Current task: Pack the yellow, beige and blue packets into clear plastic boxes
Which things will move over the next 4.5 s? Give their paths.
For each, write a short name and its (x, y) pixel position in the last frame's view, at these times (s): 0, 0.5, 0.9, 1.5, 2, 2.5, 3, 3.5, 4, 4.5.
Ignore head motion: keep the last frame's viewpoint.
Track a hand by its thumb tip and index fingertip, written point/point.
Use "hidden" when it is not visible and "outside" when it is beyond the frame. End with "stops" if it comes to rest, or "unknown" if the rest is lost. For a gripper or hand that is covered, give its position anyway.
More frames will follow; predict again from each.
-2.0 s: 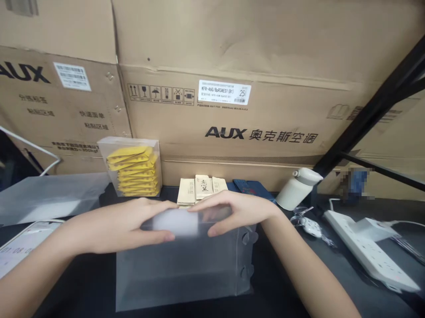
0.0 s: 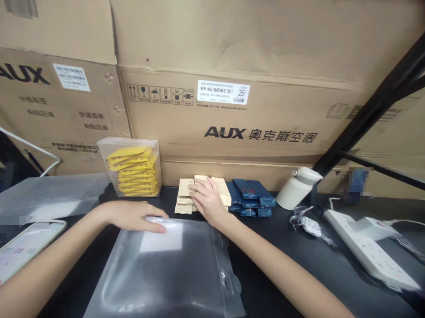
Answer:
clear plastic box: (167, 272) (147, 248) (148, 220) (169, 226) (188, 260) (183, 278) (173, 286) (176, 280) stops
beige packet: (202, 185) (221, 168) (236, 174) (180, 227) (151, 271) (121, 285) (113, 286) (117, 283) (122, 278) outside
left hand: (166, 229)/(172, 224) (144, 207)/(154, 197) (129, 186)/(132, 177) (150, 194)/(158, 184) (176, 223)/(188, 212) (177, 244)/(189, 217) (175, 246)/(186, 223) (184, 217)/(186, 215) (179, 210)/(186, 202) (177, 206)/(185, 198)
right hand: (192, 196)/(188, 198) (251, 163)/(252, 158) (253, 149)/(256, 153) (206, 207)/(208, 205) (173, 241)/(167, 232) (156, 284)/(141, 250) (151, 299)/(140, 261) outside/(131, 276) outside/(133, 275) (160, 302)/(152, 281)

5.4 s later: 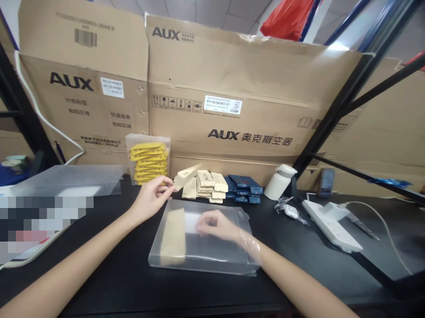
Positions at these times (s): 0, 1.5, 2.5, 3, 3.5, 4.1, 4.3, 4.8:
clear plastic box: (203, 237) (196, 235) (184, 227) (192, 229) (204, 231) (205, 231) (211, 244) (212, 247)
beige packet: (173, 236) (173, 236) (160, 227) (168, 229) (175, 234) (170, 236) (172, 243) (174, 243)
beige packet: (187, 176) (231, 187) (213, 221) (202, 217) (205, 224) (203, 221) (198, 226) (198, 225)
left hand: (177, 189)/(173, 189) (179, 208)/(180, 200) (168, 204)/(169, 199) (175, 202)/(175, 199) (180, 206)/(180, 205) (182, 205)/(182, 206) (187, 208)/(186, 210) (190, 209)/(187, 210)
right hand: (196, 232)/(197, 232) (234, 194)/(232, 184) (220, 221)/(216, 219) (214, 219)/(203, 211) (208, 226)/(202, 219) (207, 221)/(199, 218) (205, 221)/(191, 221) (206, 229)/(189, 219)

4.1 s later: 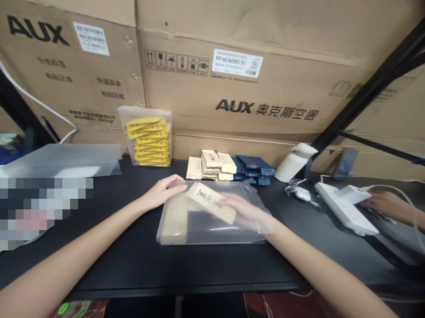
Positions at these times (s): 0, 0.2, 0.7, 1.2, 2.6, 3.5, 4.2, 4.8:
clear plastic box: (212, 213) (219, 226) (221, 229) (225, 230) (228, 239) (231, 241) (237, 242) (238, 243)
beige packet: (175, 221) (177, 229) (178, 230) (184, 235) (184, 234) (185, 237) (189, 238) (193, 239)
beige packet: (211, 203) (206, 209) (205, 209) (214, 218) (228, 237) (224, 238) (219, 242) (214, 245)
left hand: (187, 186)/(187, 187) (193, 189)/(191, 191) (196, 191)/(193, 191) (198, 195)/(195, 196) (198, 196)/(196, 197) (199, 197)/(198, 200) stops
right hand: (215, 203)/(206, 200) (214, 204)/(198, 203) (215, 212)/(196, 201) (218, 221)/(202, 209) (214, 231)/(205, 216) (209, 213)/(201, 207) unknown

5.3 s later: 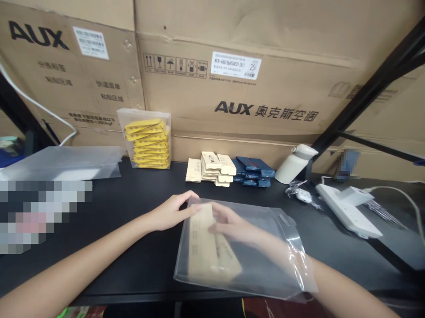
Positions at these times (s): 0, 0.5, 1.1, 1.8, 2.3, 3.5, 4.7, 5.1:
clear plastic box: (242, 248) (243, 249) (241, 245) (216, 227) (195, 223) stops
beige packet: (201, 244) (195, 241) (188, 238) (168, 223) (148, 214) stops
beige packet: (225, 256) (210, 248) (193, 238) (177, 223) (158, 216) (157, 212) (159, 216) (155, 215)
beige packet: (193, 169) (193, 169) (193, 169) (193, 169) (193, 169) (187, 150) (185, 224) (160, 216)
left hand: (201, 207)/(201, 206) (198, 203)/(197, 205) (198, 201)/(197, 203) (183, 204)/(187, 195) (166, 197)/(171, 191) (163, 197)/(170, 191) (166, 199)/(172, 192) (170, 198)/(173, 192)

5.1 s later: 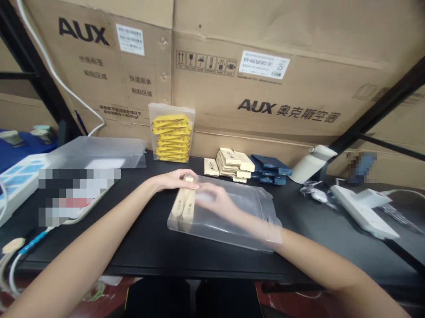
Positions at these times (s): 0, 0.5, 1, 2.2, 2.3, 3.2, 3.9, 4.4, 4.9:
clear plastic box: (224, 213) (224, 212) (209, 202) (206, 217) (206, 217) (205, 205) (205, 205) (207, 206) (211, 205)
beige packet: (179, 201) (179, 201) (169, 191) (162, 194) (162, 194) (169, 193) (168, 192) (169, 192) (172, 192)
beige packet: (184, 203) (184, 203) (174, 193) (167, 196) (167, 197) (174, 195) (173, 194) (174, 194) (177, 194)
beige packet: (189, 204) (190, 206) (178, 194) (172, 199) (172, 200) (179, 196) (179, 195) (178, 195) (182, 196)
beige packet: (211, 166) (211, 166) (211, 166) (209, 162) (209, 163) (265, 204) (261, 203) (265, 206) (226, 211)
left hand: (199, 188)/(198, 183) (198, 186)/(200, 180) (190, 178)/(192, 169) (185, 181)/(191, 173) (185, 181)/(191, 173) (189, 180)/(193, 168) stops
right hand: (193, 201)/(191, 189) (202, 207)/(194, 188) (239, 189)/(241, 194) (212, 173)/(203, 167) (210, 170)/(202, 166) (281, 208)/(275, 195) (279, 205)/(270, 195) (280, 206)/(272, 197) (238, 213)/(227, 202)

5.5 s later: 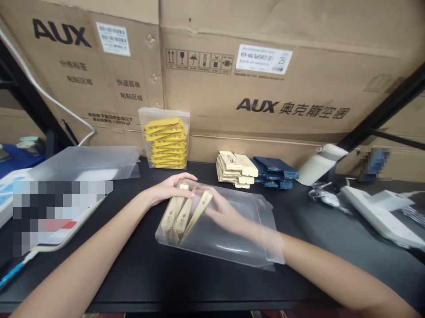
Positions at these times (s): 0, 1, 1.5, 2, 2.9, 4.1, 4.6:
clear plastic box: (219, 225) (233, 230) (236, 231) (233, 228) (233, 227) (198, 222) (201, 218)
beige packet: (172, 212) (179, 218) (181, 220) (181, 219) (180, 219) (152, 203) (155, 202)
beige packet: (177, 214) (185, 219) (187, 221) (187, 220) (186, 220) (157, 205) (160, 204)
beige packet: (183, 216) (192, 221) (193, 223) (193, 222) (192, 222) (162, 207) (165, 206)
beige packet: (197, 214) (200, 220) (201, 222) (201, 221) (201, 220) (172, 209) (174, 207)
left hand: (196, 196)/(197, 181) (203, 200)/(201, 186) (206, 198)/(202, 189) (205, 198)/(201, 189) (204, 198)/(201, 189) (180, 184)/(183, 177) (183, 185)/(184, 178)
right hand: (200, 209)/(196, 189) (203, 209)/(206, 208) (205, 209)/(203, 207) (204, 210)/(205, 211) (204, 210)/(206, 211) (252, 166)/(255, 173) (229, 172)/(227, 163)

